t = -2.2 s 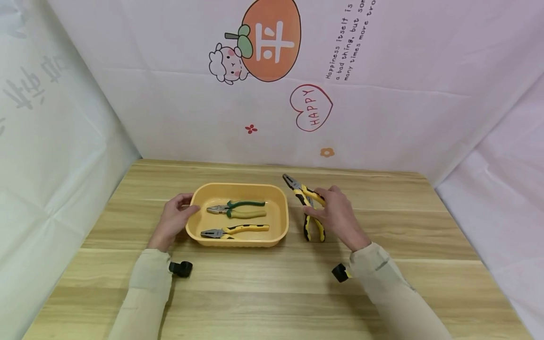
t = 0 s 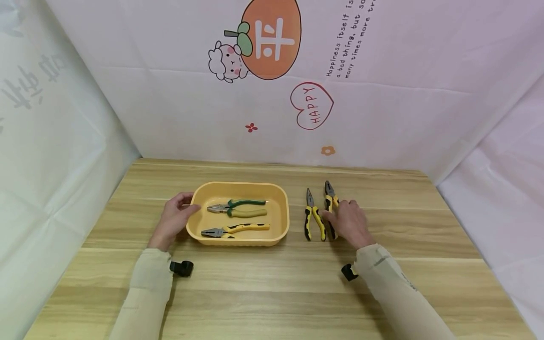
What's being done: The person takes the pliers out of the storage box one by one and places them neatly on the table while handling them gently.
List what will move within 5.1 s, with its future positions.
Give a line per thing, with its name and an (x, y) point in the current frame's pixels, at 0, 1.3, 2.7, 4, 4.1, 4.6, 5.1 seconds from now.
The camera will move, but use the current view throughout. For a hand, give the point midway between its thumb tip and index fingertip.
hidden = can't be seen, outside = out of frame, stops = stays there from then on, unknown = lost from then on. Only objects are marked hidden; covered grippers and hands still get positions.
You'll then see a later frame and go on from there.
right hand: (336, 218) (337, 218) (338, 216) (324, 192) (323, 191) (312, 189) (299, 191)

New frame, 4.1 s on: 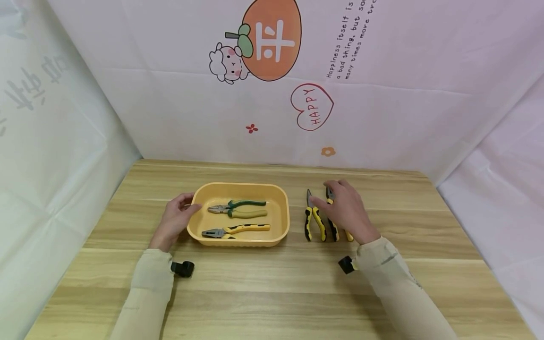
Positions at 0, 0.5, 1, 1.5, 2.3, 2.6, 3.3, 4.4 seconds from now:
right hand: (323, 192) (312, 190) (299, 192) (285, 195) (265, 200) (261, 201) (251, 204) (245, 208)

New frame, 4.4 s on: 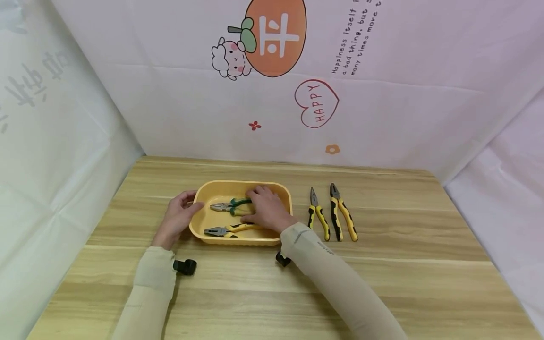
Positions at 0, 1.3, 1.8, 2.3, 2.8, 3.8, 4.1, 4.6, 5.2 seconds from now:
green-and-yellow pliers: (237, 206) (238, 206) (239, 206) (239, 206) (241, 206) (242, 201) (244, 197) (242, 195) (250, 191)
right hand: (248, 207) (248, 209) (248, 208) (249, 207) (250, 206) (250, 206) (253, 203) (254, 202) (260, 197)

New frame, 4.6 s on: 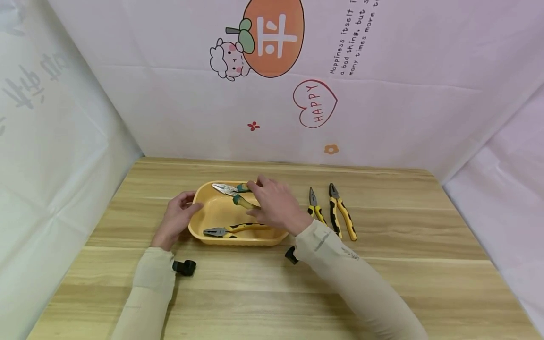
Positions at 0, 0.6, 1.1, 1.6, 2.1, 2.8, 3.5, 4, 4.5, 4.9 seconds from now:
green-and-yellow pliers: (241, 195) (249, 191) (266, 189) (290, 187) (305, 188) (324, 191) (347, 192) (359, 198) (364, 207) (364, 211)
right hand: (253, 202) (259, 197) (276, 194) (297, 193) (313, 194) (333, 198) (355, 202) (366, 208) (369, 219) (370, 223)

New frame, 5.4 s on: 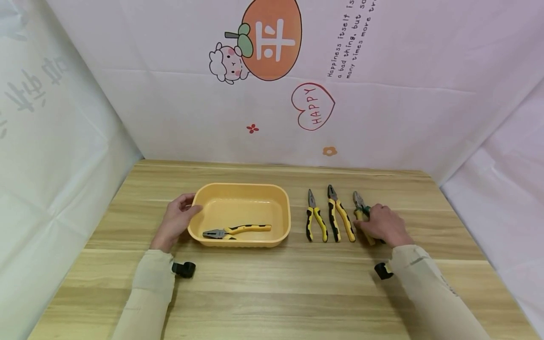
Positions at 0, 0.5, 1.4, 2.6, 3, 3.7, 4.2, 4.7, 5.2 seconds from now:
right hand: (370, 224) (373, 222) (363, 212) (295, 211) (274, 215) (253, 225) (250, 227) (247, 229) (247, 232)

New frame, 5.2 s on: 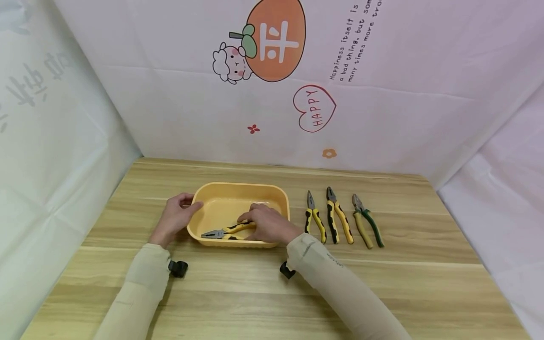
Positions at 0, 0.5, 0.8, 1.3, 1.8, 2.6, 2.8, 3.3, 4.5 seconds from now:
yellow-and-black combination pliers: (232, 231) (235, 227) (235, 227) (235, 226) (237, 223) (238, 215) (239, 213) (247, 209) (290, 200)
right hand: (246, 232) (247, 230) (246, 229) (245, 229) (245, 225) (246, 217) (248, 216) (256, 213) (298, 205)

